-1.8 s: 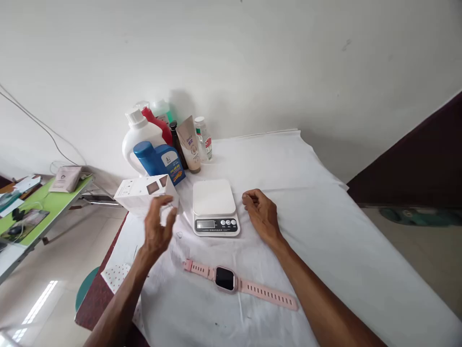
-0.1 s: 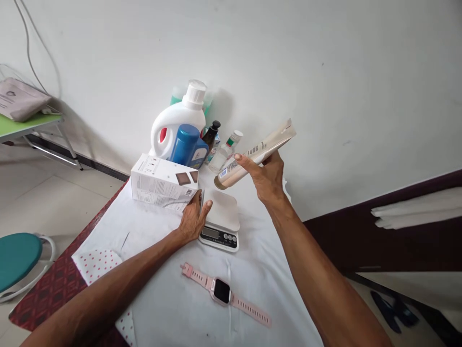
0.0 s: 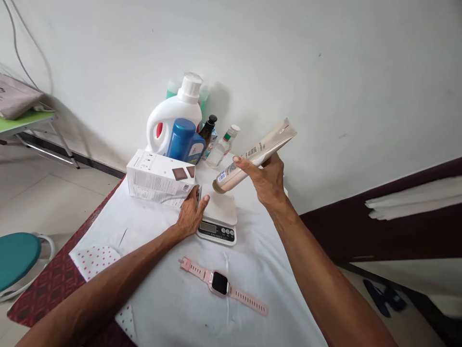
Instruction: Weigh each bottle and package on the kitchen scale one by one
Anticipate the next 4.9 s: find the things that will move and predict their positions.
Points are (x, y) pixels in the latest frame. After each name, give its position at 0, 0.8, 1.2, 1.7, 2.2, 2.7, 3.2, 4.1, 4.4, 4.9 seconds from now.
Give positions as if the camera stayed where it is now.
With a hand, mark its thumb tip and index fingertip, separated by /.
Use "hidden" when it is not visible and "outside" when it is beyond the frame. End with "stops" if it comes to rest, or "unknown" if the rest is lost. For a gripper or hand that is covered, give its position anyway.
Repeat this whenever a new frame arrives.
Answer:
beige squeeze tube: (254, 157) (246, 178) (246, 178) (246, 178) (246, 178) (246, 178) (246, 179) hidden hidden (269, 141)
right hand: (233, 157)/(247, 155) (262, 212)/(257, 213) (260, 219)/(256, 221) (258, 220)/(255, 221) (262, 219)/(258, 220) (222, 214)/(241, 185) (224, 202)/(231, 193) unknown

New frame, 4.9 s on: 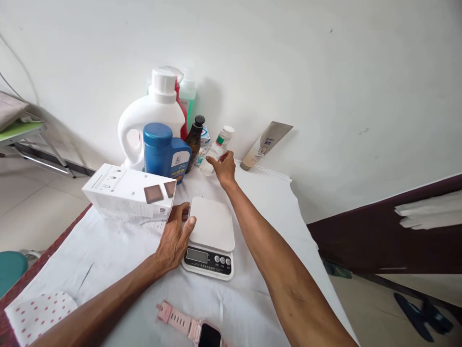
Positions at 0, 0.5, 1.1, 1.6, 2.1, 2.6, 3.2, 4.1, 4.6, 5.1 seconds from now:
clear bottle with white cap and green label: (217, 150) (258, 171) (232, 206) (232, 200) (232, 200) (232, 200) (232, 202) (284, 184) (279, 171) (273, 157)
right hand: (205, 156)/(219, 153) (241, 187)/(255, 182) (214, 221)/(229, 207) (264, 225)/(251, 226) (249, 224)/(245, 225) (259, 232)/(253, 221) (211, 228)/(223, 217) (262, 193)/(277, 197) unknown

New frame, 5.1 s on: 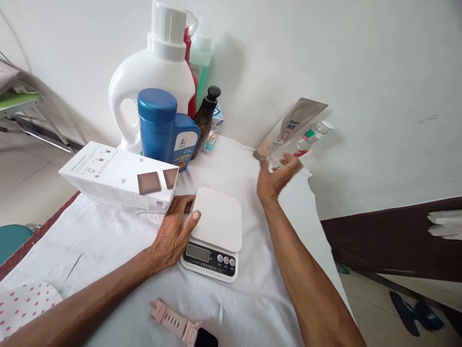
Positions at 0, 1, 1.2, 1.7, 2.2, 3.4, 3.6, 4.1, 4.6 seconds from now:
blue plastic bottle: (167, 131) (167, 131) (167, 131) (176, 138) (187, 146) (253, 198) stops
right hand: (259, 157)/(278, 152) (191, 145)/(199, 127) (160, 144)/(173, 110) (174, 161)/(178, 134) (183, 150)/(208, 144) (323, 258)/(285, 243) (288, 257)/(267, 252) (288, 256)/(266, 253) (286, 254)/(265, 252)

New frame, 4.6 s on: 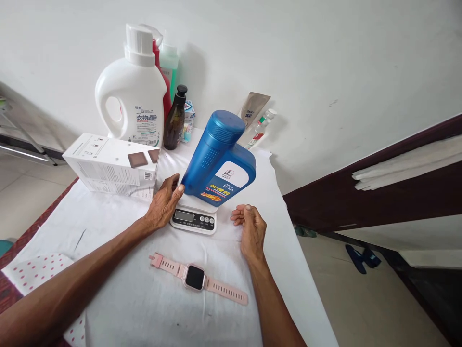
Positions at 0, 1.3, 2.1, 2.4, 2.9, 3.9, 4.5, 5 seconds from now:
blue plastic bottle: (219, 163) (218, 162) (275, 167) (269, 150) (265, 147) (246, 138) stops
white cardboard box: (113, 165) (113, 165) (113, 165) (113, 165) (113, 165) (89, 156) (234, 178) (216, 192)
left hand: (181, 183)/(180, 176) (178, 180)/(179, 177) (180, 180)/(180, 178) (181, 178)/(180, 177) (180, 180)/(180, 177) (178, 184)/(179, 181) (167, 178)/(175, 179) (169, 176)/(177, 180)
right hand: (248, 205)/(237, 210) (212, 184)/(220, 172) (265, 176)/(278, 177) (260, 161)/(275, 160) unknown

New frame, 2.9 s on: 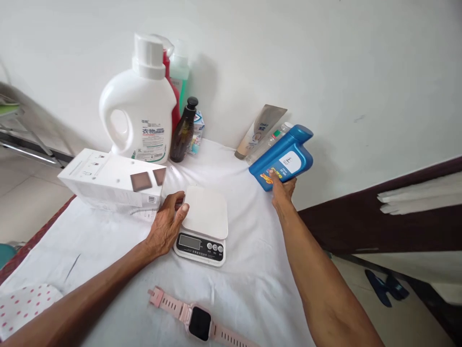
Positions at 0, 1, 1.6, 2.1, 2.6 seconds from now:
blue plastic bottle: (285, 170) (272, 168) stops
white cardboard box: (114, 181) (92, 176) (251, 209) (226, 218) (232, 218)
left hand: (187, 203)/(186, 196) (184, 206)/(185, 201) (172, 198)/(181, 198) (175, 198)/(183, 200) (176, 199)/(183, 202)

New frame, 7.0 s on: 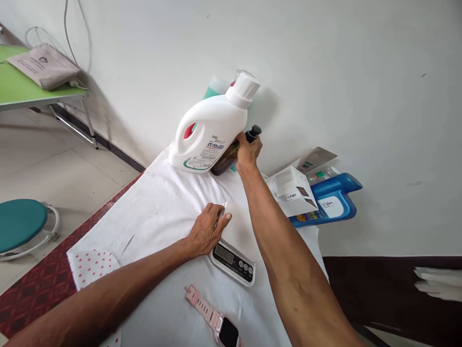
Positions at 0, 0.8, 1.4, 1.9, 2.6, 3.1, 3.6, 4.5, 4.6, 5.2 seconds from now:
dark olive pump bottle: (232, 152) (296, 220) (284, 214) (283, 211) (283, 211) (283, 211) (283, 211) (297, 227) (316, 242) (339, 262)
left hand: (228, 212)/(226, 213) (227, 213)/(226, 217) (229, 213)/(227, 216) (233, 214)/(229, 216) (236, 216)/(229, 215) (236, 218)/(228, 214) (233, 217)/(227, 214) (230, 216)/(226, 215) (230, 216)/(227, 215) (234, 217)/(228, 215)
right hand: (238, 127)/(239, 132) (315, 190)/(303, 204) (331, 220)/(306, 211) (292, 256)/(271, 250) (291, 254)/(271, 250) (287, 253)/(270, 251) (298, 240)/(300, 217) (317, 220)/(308, 218) (336, 233)/(325, 231) (365, 258)/(356, 256)

